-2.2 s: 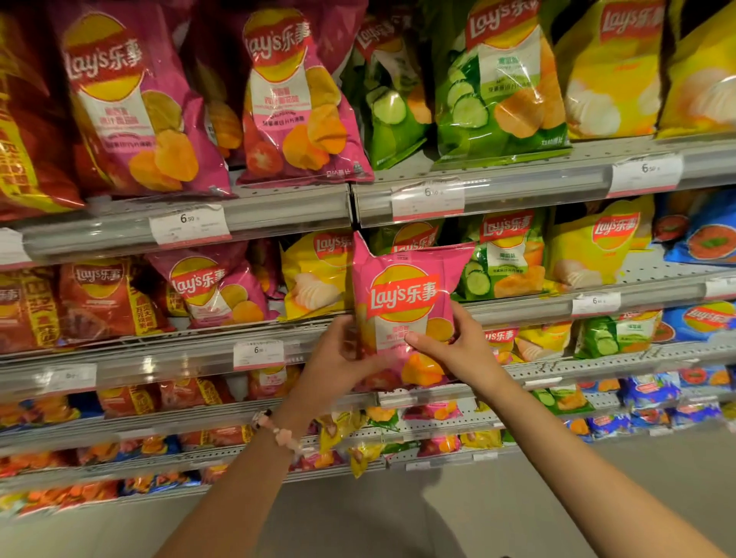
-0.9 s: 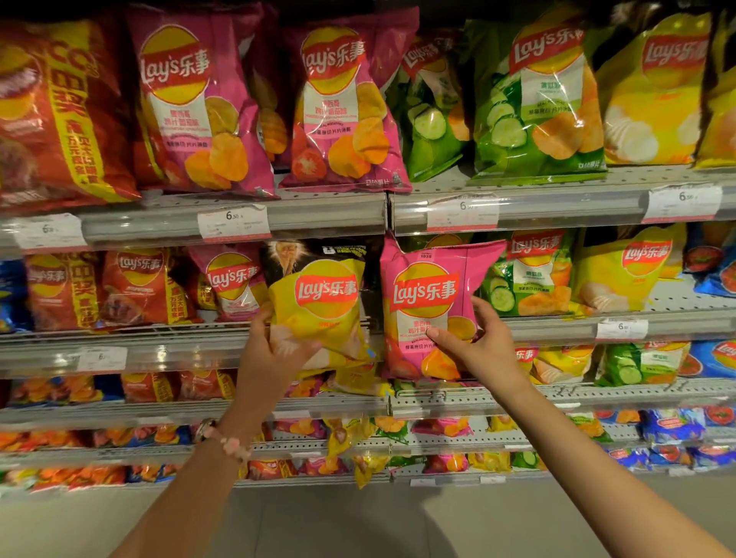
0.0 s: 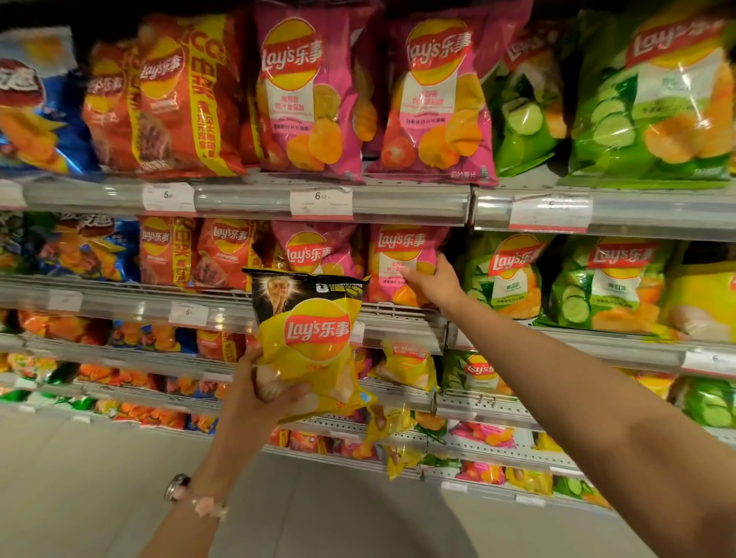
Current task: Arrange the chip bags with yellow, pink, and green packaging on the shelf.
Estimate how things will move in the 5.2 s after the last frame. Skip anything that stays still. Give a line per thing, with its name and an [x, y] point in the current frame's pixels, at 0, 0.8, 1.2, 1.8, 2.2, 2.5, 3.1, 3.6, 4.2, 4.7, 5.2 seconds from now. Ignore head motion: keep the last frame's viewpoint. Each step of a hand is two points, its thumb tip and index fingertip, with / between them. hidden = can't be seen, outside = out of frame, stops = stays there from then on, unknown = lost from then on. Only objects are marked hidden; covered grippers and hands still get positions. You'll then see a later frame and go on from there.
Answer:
pink Lay's chip bag: [405, 262] [414, 292] stops
yellow Lay's chip bag with black top: [308, 343] [443, 321] [582, 335] outside outside outside outside outside outside stops
green cucumber Lay's chip bag: [707, 400] [707, 400] [707, 400] [707, 400] [707, 400] [707, 400] [707, 400] [707, 400] [707, 400] outside [729, 416]
left hand: [306, 392]/[277, 347] [443, 374]/[415, 324] [606, 401]/[546, 332] [693, 381]/[680, 293] [652, 376]/[633, 296] [643, 372]/[633, 295] [639, 367]/[634, 290] [648, 368]/[652, 323] [677, 430]/[676, 400] [628, 449]/[636, 408] [642, 430]/[629, 408]
right hand: [399, 271]/[420, 257] [458, 354]/[503, 295] [605, 362]/[664, 317] outside outside outside outside outside outside outside [723, 443]/[735, 423]

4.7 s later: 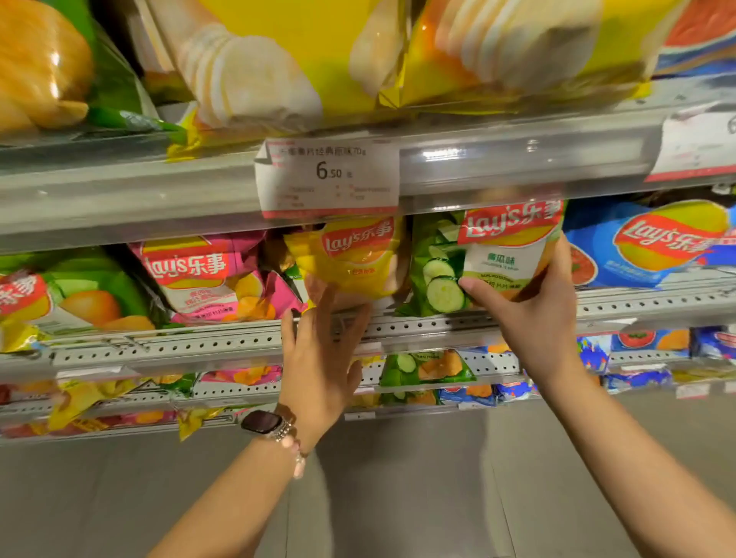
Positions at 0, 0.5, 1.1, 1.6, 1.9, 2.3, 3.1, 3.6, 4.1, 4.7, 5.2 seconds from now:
green cucumber Lay's chip bag: [485, 259] [439, 294] [195, 352] [71, 406] [34, 402] [41, 373] [191, 315] [210, 298] [236, 272] [170, 281] [170, 281]
pink Lay's chip bag: [213, 278] [213, 278] [213, 278] [184, 274] [197, 276] [168, 282] [322, 326] [354, 329] [323, 344] [167, 359] outside
left hand: [355, 366]/[361, 303] [309, 349]/[302, 311] [192, 455]/[190, 367] outside/[100, 417] outside/[72, 409] [5, 476]/[62, 392] [177, 370]/[153, 316] [192, 338]/[168, 292] [219, 298]/[193, 269] [170, 381]/[168, 312] outside
right hand: [461, 276]/[517, 226] [395, 351]/[453, 302] [182, 389]/[222, 375] [168, 299]/[257, 259] [193, 290]/[237, 257] [166, 275]/[223, 254] [309, 350]/[378, 332] [339, 352]/[411, 328] [331, 375]/[374, 348] [211, 380]/[253, 344] outside/[54, 376]

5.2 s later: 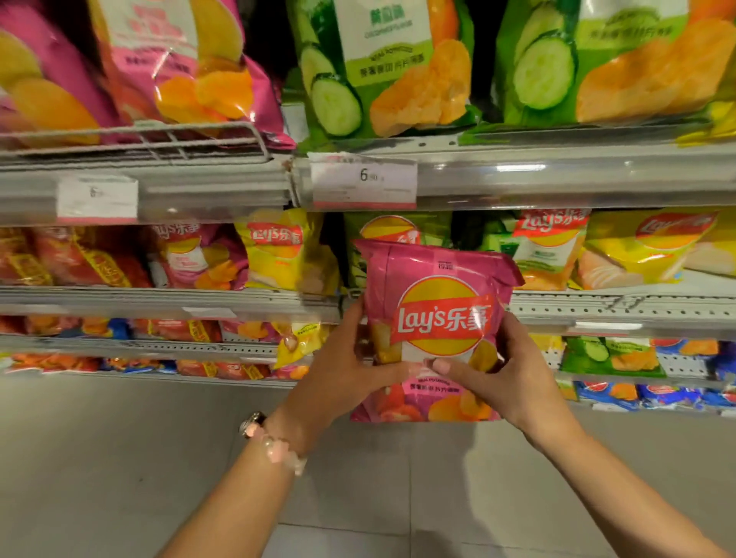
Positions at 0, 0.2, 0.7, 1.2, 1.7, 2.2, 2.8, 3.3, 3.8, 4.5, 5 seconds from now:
pink Lay's chip bag: [435, 331] [386, 338] [239, 329] [183, 324] [141, 313] [236, 296] [283, 254] [297, 255] [306, 261] stops
yellow Lay's chip bag with black top: [285, 253] [285, 253] [285, 253] [301, 246] [277, 266] [348, 324] [429, 336] [404, 327] [429, 341] [727, 377] outside
left hand: [423, 368]/[397, 296] [367, 379]/[345, 304] [216, 374]/[212, 307] [156, 367]/[150, 306] [104, 355]/[110, 302] [200, 319]/[194, 275] [261, 242]/[246, 225] [276, 263]/[253, 233] [380, 394]/[389, 315] outside/[691, 352] [735, 383]/[696, 295]
right hand: [436, 372]/[459, 311] [387, 385]/[397, 319] [308, 283]/[315, 263] [278, 276]/[317, 246] [249, 286]/[298, 262] [318, 371]/[357, 347] [388, 381]/[431, 362] [366, 370]/[408, 341] [404, 394]/[441, 358] outside outside

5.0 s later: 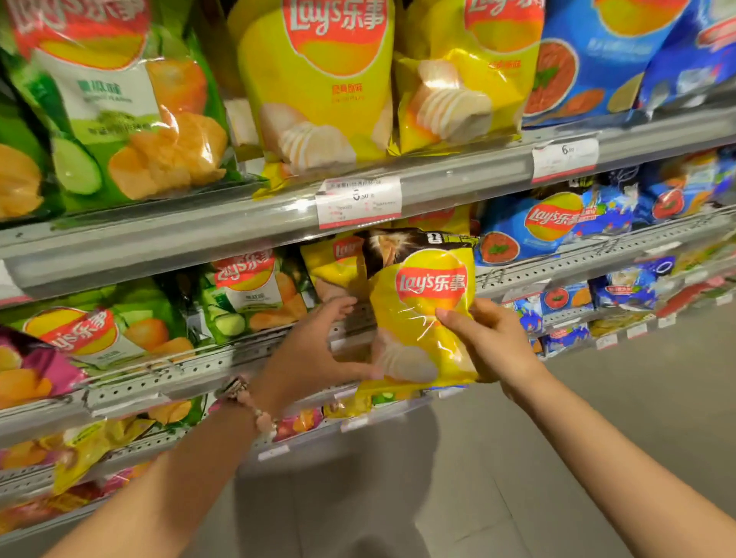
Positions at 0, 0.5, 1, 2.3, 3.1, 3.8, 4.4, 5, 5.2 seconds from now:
yellow Lay's chip bag with black top: [421, 308] [441, 204] [439, 187] [427, 194] stops
green cucumber Lay's chip bag: [405, 350] [405, 350] [405, 350] [405, 350] [400, 339] [344, 397] [294, 413] [295, 392] [305, 392]
pink Lay's chip bag: hidden hidden [280, 420] [280, 420] [280, 420] [280, 420] [280, 420] [240, 401] [243, 391]
left hand: [384, 369]/[366, 302] [346, 356]/[356, 300] [345, 345]/[353, 296] [357, 411]/[345, 360] [349, 389]/[344, 344] [314, 385]/[318, 378] [295, 424]/[282, 396] [259, 395]/[217, 374] [275, 387]/[223, 366]
right hand: [437, 312]/[440, 308] [451, 233]/[454, 235] [450, 245]/[445, 234] [431, 336]/[461, 308] [402, 344]/[417, 315] [346, 408]/[365, 369] [301, 435]/[301, 376] [298, 403]/[305, 359] [300, 407]/[314, 354]

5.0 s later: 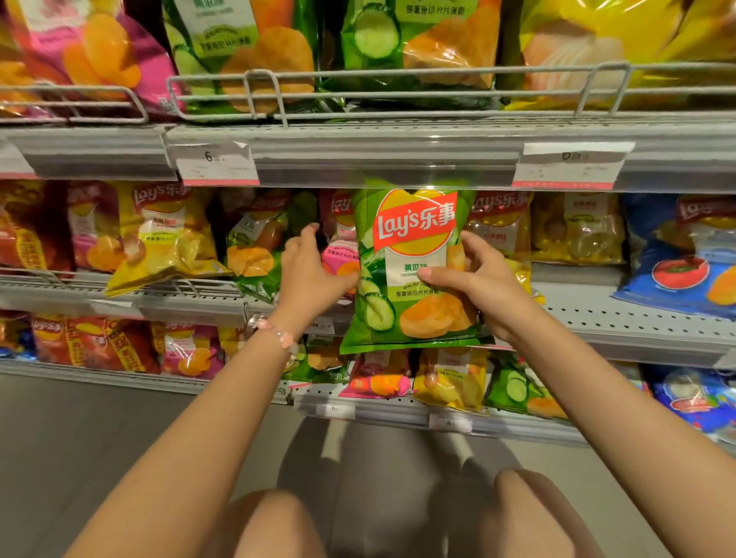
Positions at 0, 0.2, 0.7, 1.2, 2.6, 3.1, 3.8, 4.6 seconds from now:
green cucumber Lay's chip bag: [414, 270] [431, 268] [439, 253] [401, 253] hidden [363, 240] stops
pink Lay's chip bag: [338, 242] [345, 241] [332, 236] [275, 227] [328, 238] [292, 248] [246, 246] [228, 230]
yellow Lay's chip bag: [164, 236] [164, 236] [164, 236] [164, 236] [164, 236] [161, 229] [126, 242] [86, 235]
left hand: [358, 274]/[317, 228] [380, 278]/[325, 232] [350, 248]/[323, 223] [292, 225]/[253, 208] [327, 275]/[287, 216] [177, 243]/[111, 209] [102, 254]/[93, 209] [41, 256]/[70, 210]
right hand: [417, 278]/[439, 239] [424, 269]/[456, 233] [441, 238]/[471, 222] [403, 233]/[433, 214] [300, 242]/[346, 209] [283, 242]/[293, 231] [199, 244]/[230, 232] [151, 231]/[192, 228]

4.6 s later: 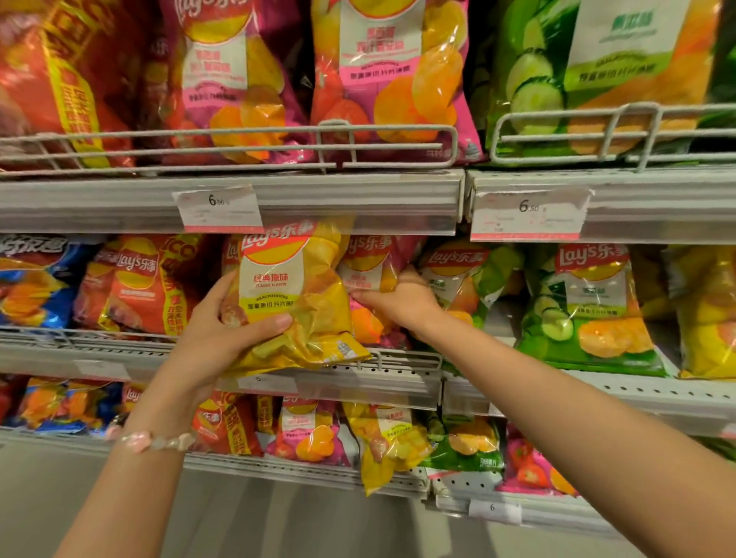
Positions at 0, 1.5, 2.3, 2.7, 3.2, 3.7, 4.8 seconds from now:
pink Lay's chip bag: [377, 288] [336, 299] [336, 299] [336, 299] [336, 299] [336, 299] hidden
yellow Lay's chip bag: [287, 297] [651, 348] outside outside outside outside outside
left hand: [289, 329]/[266, 268] [711, 341]/[641, 300] outside outside outside outside [667, 519]/[646, 440]
right hand: [341, 291]/[363, 286] [718, 346]/[720, 301] outside outside outside outside outside

